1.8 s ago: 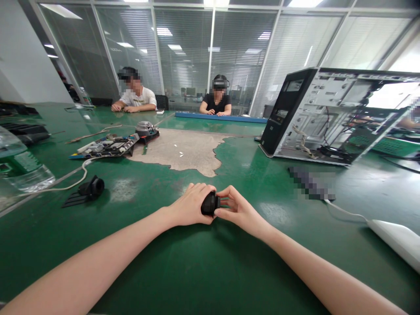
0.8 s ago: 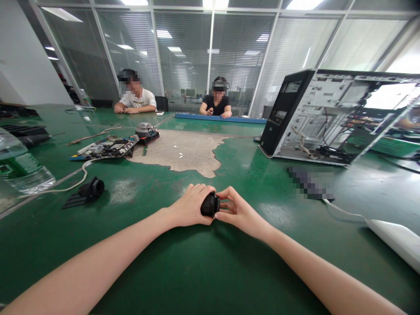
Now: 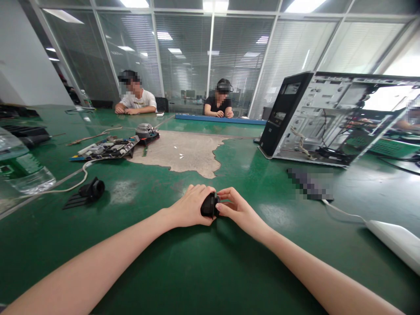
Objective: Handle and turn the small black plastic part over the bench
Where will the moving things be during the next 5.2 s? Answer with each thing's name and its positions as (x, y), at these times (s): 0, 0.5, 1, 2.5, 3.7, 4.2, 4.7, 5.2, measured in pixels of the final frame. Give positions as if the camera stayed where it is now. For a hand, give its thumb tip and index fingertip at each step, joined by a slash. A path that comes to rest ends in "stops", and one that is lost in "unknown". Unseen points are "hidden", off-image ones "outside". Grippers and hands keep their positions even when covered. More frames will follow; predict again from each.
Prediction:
right hand: (217, 204)/(219, 198) (218, 214)/(222, 201) (214, 211)/(217, 201) (215, 207)/(218, 200) stops

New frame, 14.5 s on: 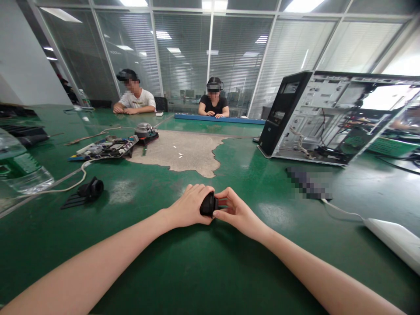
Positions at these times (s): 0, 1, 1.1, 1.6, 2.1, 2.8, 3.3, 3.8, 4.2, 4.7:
right hand: (216, 212)/(218, 201) (215, 213)/(218, 201) (216, 210)/(219, 202) (216, 208)/(219, 202) (216, 209)/(219, 201) (216, 203)/(216, 197) stops

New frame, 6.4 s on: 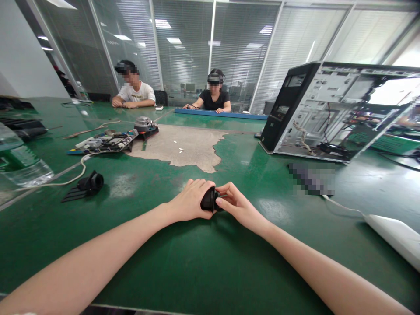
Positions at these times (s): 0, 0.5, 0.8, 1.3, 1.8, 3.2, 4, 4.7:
right hand: (218, 200)/(219, 194) (217, 204)/(220, 196) (217, 201)/(217, 192) (216, 203)/(217, 192) (218, 200)/(218, 192) (217, 210)/(221, 195) (219, 201)/(219, 192) (214, 198)/(215, 194)

